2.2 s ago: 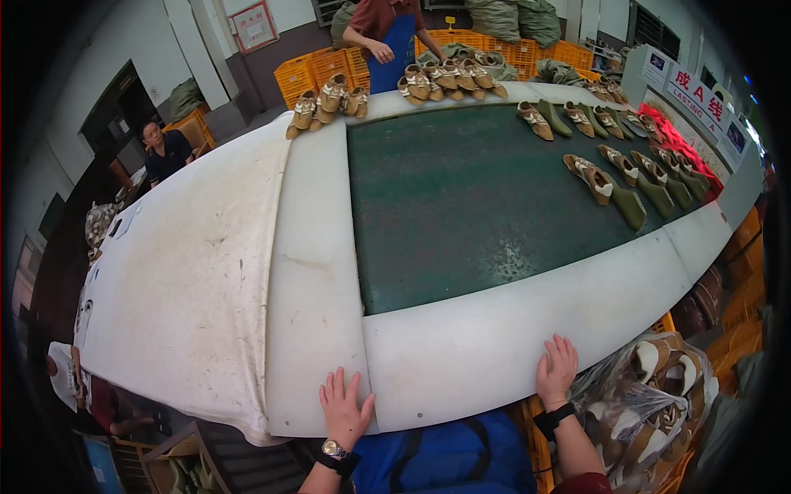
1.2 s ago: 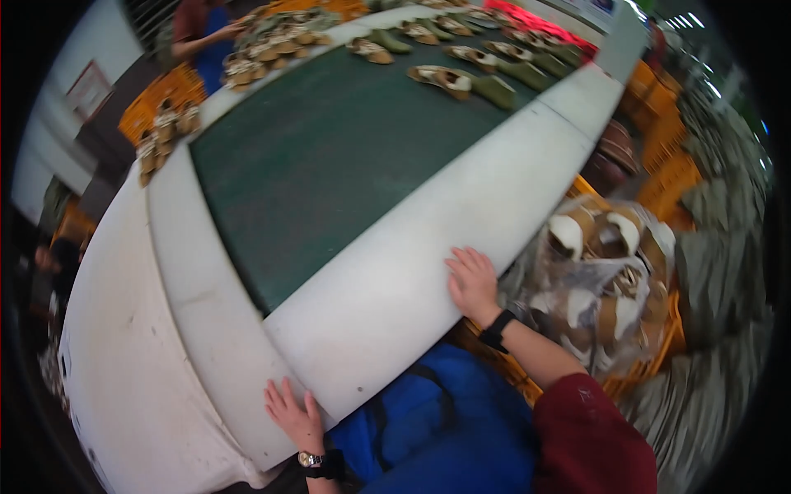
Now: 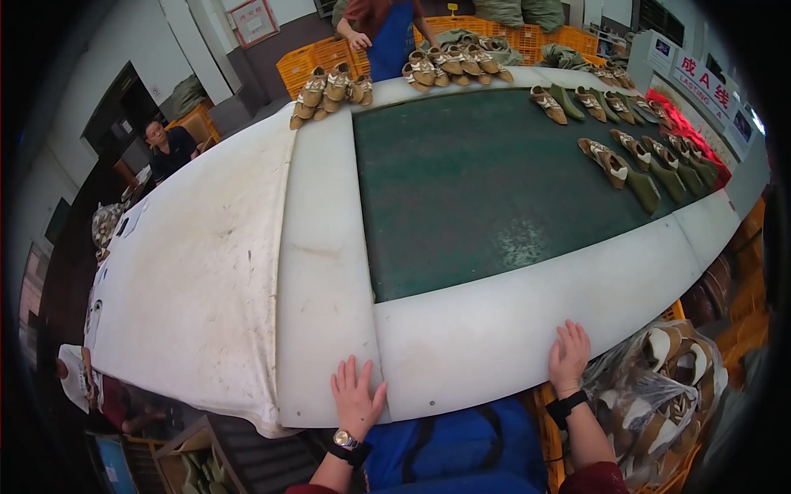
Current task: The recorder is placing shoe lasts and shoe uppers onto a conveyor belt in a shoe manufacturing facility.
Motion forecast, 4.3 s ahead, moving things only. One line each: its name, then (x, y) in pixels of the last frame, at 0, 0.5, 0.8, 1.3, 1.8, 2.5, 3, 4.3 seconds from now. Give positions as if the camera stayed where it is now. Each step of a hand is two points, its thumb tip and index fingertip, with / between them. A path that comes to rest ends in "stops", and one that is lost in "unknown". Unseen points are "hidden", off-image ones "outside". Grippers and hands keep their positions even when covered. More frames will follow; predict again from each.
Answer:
left hand: (382, 387)/(367, 364) (382, 387)/(366, 366) (378, 388)/(364, 363) (372, 386)/(354, 361) (332, 436)/(345, 408) stops

